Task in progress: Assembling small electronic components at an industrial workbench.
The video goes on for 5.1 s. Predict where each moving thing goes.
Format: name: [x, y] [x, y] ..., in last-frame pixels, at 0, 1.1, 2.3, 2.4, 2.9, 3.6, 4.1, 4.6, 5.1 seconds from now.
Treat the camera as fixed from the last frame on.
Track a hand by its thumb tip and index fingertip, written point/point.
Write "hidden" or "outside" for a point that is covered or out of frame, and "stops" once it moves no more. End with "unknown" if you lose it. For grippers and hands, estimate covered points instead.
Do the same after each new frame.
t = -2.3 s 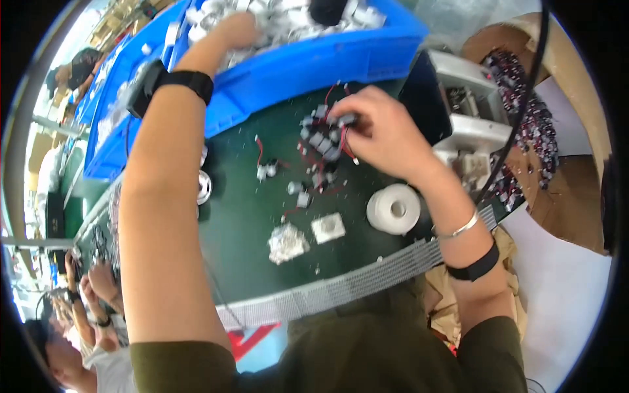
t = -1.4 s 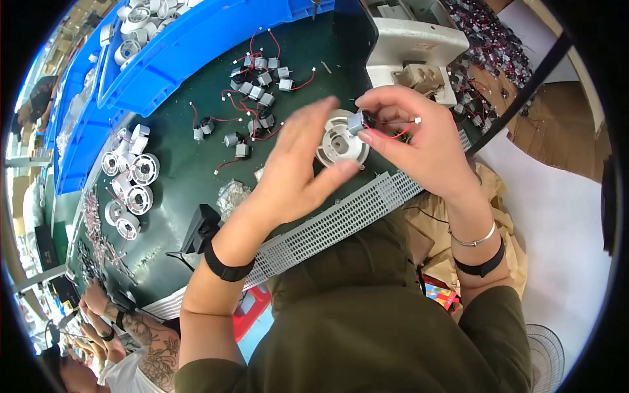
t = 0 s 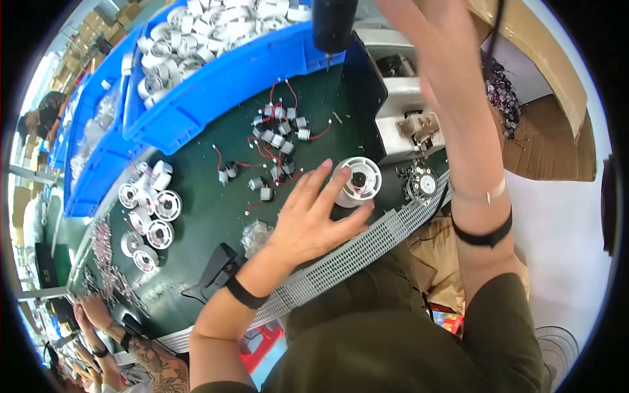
black electric screwdriver: [334, 22] [479, 114] [428, 125] [428, 125] [428, 126] [444, 104] [397, 38] stops
round white plastic housing: [358, 180] [344, 185] [359, 175] [359, 174] [361, 174] [365, 175] [167, 164] [149, 180] [149, 180]
small motor with red wires: [359, 180] [350, 180] [357, 176] [358, 175] [359, 175] [360, 176] [244, 174] [162, 176] [162, 176]
small motor with red wires: hidden hidden hidden hidden hidden hidden hidden [282, 140] [289, 180]
left hand: [361, 225]/[361, 201] [344, 205]/[350, 181] [364, 200]/[359, 178] [365, 200]/[360, 179] [365, 200]/[360, 178] [369, 200]/[361, 180] [175, 178]/[165, 158] [171, 63]/[160, 52] [250, 23]/[232, 23]
right hand: outside [481, 77]/[481, 46] [431, 73]/[408, 18] [433, 70]/[412, 18] [410, 72]/[403, 29] [391, 74]/[393, 45] [373, 78]/[385, 61] [280, 151]/[276, 137] [291, 195]/[281, 173]

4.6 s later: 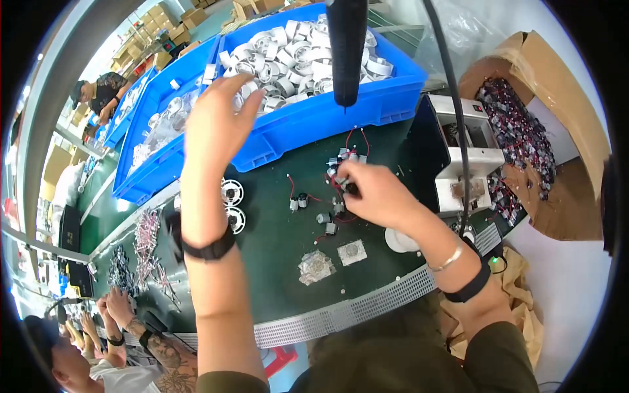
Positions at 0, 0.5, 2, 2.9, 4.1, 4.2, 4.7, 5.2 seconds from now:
black electric screwdriver: [347, 44] [347, 44] [347, 44] [524, 161] [537, 175] [533, 180] [483, 172] [479, 174]
small motor with red wires: [349, 187] [355, 226] [408, 231] [405, 231] [407, 232] stops
left hand: [259, 94]/[248, 79] [326, 64]/[307, 60] [405, 260]/[400, 209] [394, 252]/[403, 233] [395, 251]/[404, 232] [395, 250]/[404, 232] [408, 250]/[407, 232] [409, 252]/[408, 233]
right hand: [346, 196]/[344, 183] [355, 239]/[351, 219] [434, 167]/[441, 132] [514, 153]/[514, 124] [514, 173]/[520, 143] [520, 173]/[523, 141] [472, 158]/[466, 119] [460, 163]/[456, 127]

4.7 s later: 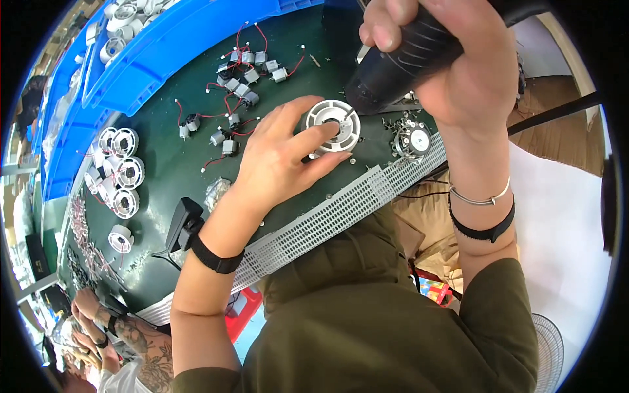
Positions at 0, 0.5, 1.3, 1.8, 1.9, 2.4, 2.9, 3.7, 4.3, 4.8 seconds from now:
black electric screwdriver: [432, 41] [424, 42] [433, 12] outside outside outside outside outside outside outside
round white plastic housing: [333, 126] [333, 127] [333, 127] [130, 136] [122, 135] stops
small motor with red wires: [332, 126] [332, 127] [332, 127] [129, 137] [122, 135] stops
small motor with red wires: hidden hidden hidden hidden hidden [246, 74] [278, 86] [343, 117] [332, 129] [331, 130]
left hand: [338, 155]/[331, 130] [339, 157]/[332, 132] [340, 154]/[331, 129] [141, 147]/[126, 131] [135, 149]/[116, 133] outside outside [338, 158]/[326, 90] [338, 164]/[327, 94] [325, 157]/[331, 127]
right hand: outside outside outside [266, 82]/[255, 64] [260, 103]/[246, 90] [244, 85]/[237, 71] [246, 197]/[233, 174] [360, 124]/[346, 102] [365, 15]/outside unknown

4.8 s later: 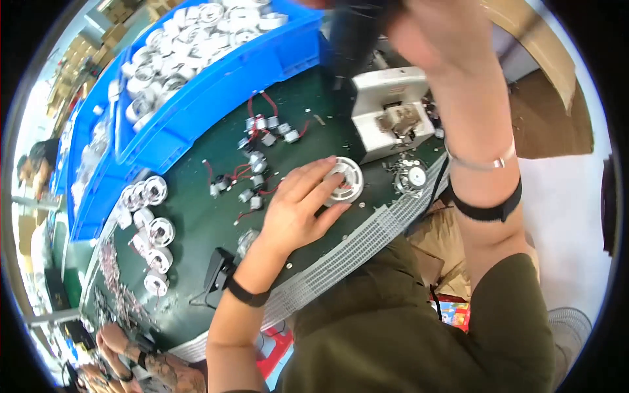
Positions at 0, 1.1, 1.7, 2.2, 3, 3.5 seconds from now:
black electric screwdriver: [356, 29] [488, 89] [412, 83] [412, 82] [428, 87] [426, 84]
right hand: outside [456, 94]/[451, 85] [347, 67]/[340, 17] [343, 69]/[339, 24] [359, 89]/[347, 75] [334, 101]/[331, 55]

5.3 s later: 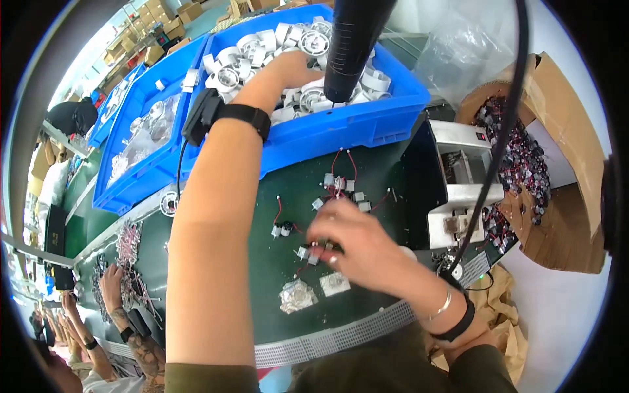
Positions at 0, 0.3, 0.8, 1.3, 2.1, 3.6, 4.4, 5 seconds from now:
black electric screwdriver: [354, 41] [354, 41] [354, 41] [354, 41] [354, 41] [512, 179] [521, 189] [528, 203]
small motor with red wires: [322, 246] [364, 244] [434, 239] [403, 255] hidden [388, 257] stops
left hand: [312, 81]/[299, 64] [296, 69]/[277, 54] [389, 279]/[396, 234] [393, 283]/[398, 235] [392, 283]/[400, 234] [380, 274]/[391, 261] [380, 275]/[392, 261] [386, 275]/[391, 260]
right hand: [314, 251]/[307, 233] [332, 312]/[320, 297] [436, 252]/[441, 222] [412, 263]/[410, 246] [421, 282]/[401, 265] [524, 198]/[532, 156] [522, 204]/[531, 159] [521, 218]/[532, 176]

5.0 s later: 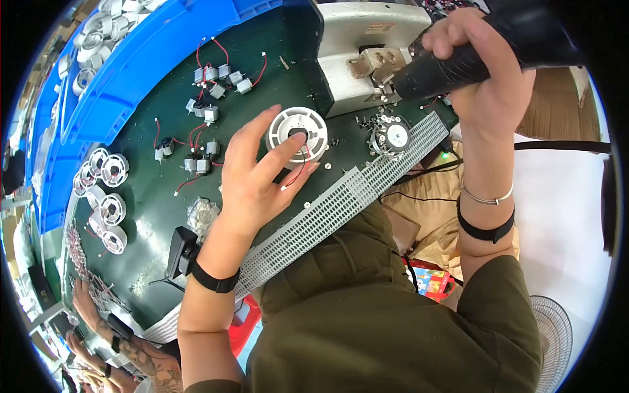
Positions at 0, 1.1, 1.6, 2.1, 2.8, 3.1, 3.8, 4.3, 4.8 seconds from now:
black electric screwdriver: [486, 49] [380, 32] [364, 27] outside hidden hidden hidden hidden hidden
round white plastic housing: [298, 136] [307, 132] [310, 130] [132, 143] [115, 174] stops
small motor with red wires: [298, 136] [308, 132] [310, 130] [130, 145] hidden hidden hidden hidden hidden
small motor with red wires: hidden hidden hidden hidden [179, 148] [144, 170] [354, 83] [312, 121] [312, 124]
left hand: [306, 162]/[298, 138] [319, 159]/[307, 136] [322, 162]/[310, 137] [155, 150]/[130, 134] [95, 158]/[65, 138] [77, 67]/[71, 67] [294, 127]/[286, 102] [315, 161]/[287, 111] [313, 164]/[289, 98]
right hand: [471, 18]/outside outside outside outside [186, 152]/[184, 134] [153, 176]/[139, 148] [352, 102]/[353, 65] [324, 137]/[314, 110] [332, 130]/[312, 108]

